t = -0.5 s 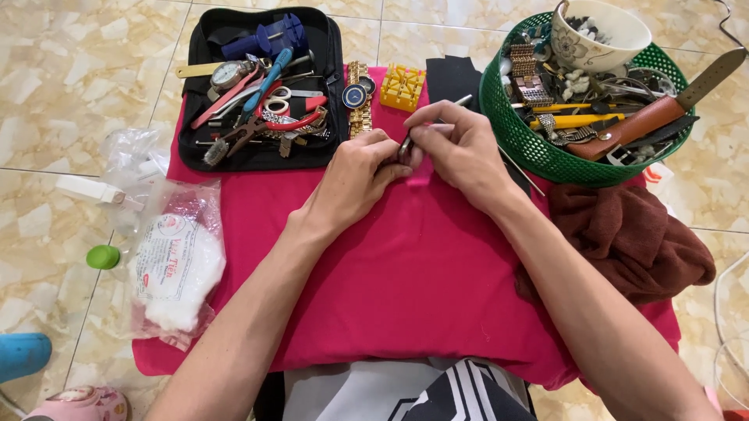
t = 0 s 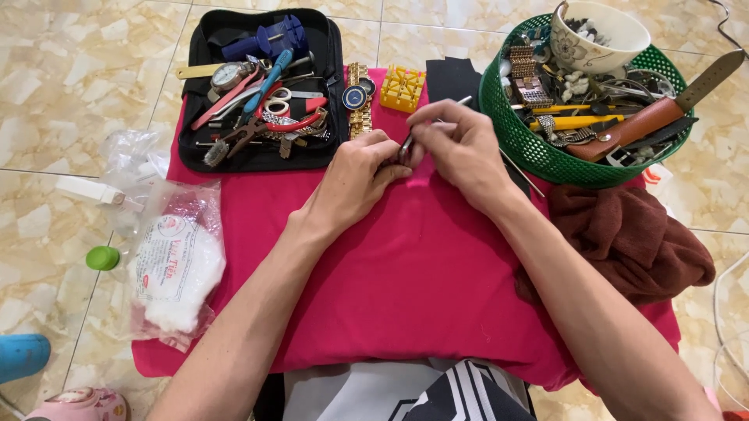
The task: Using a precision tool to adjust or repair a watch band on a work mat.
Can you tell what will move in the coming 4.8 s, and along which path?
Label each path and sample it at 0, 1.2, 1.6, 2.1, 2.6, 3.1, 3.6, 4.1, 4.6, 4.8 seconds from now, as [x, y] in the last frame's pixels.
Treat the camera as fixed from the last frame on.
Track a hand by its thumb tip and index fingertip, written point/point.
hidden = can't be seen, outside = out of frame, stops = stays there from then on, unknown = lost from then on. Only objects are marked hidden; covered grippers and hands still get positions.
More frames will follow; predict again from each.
right hand: [419, 130]/[410, 125] [411, 144]/[402, 139] [418, 136]/[409, 134] [413, 140]/[403, 137] [417, 134]/[405, 130] [421, 124]/[411, 121] [420, 125]/[412, 122] [420, 131]/[410, 127] [419, 132]/[410, 130] [422, 125]/[411, 122]

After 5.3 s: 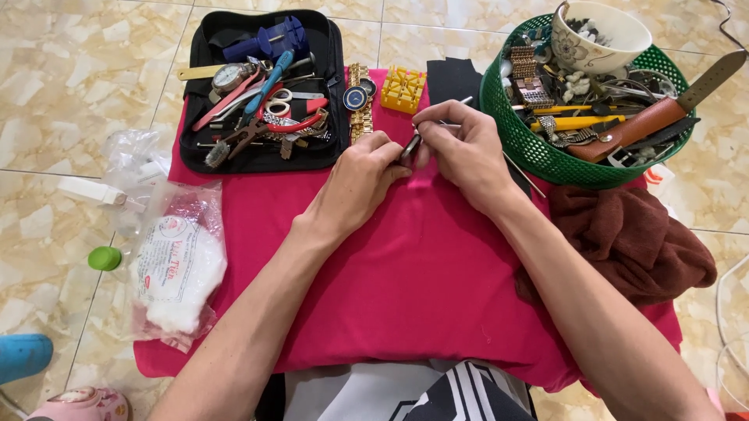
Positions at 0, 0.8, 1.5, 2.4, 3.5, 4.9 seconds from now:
thin metal precision tool: [444, 126] [433, 137] [430, 143] [435, 133] [436, 134] [431, 139]
right hand: [425, 126]/[415, 122] [413, 143]/[402, 138] [411, 150]/[403, 148] [415, 136]/[405, 132] [416, 137]/[404, 132] [412, 147]/[402, 142]

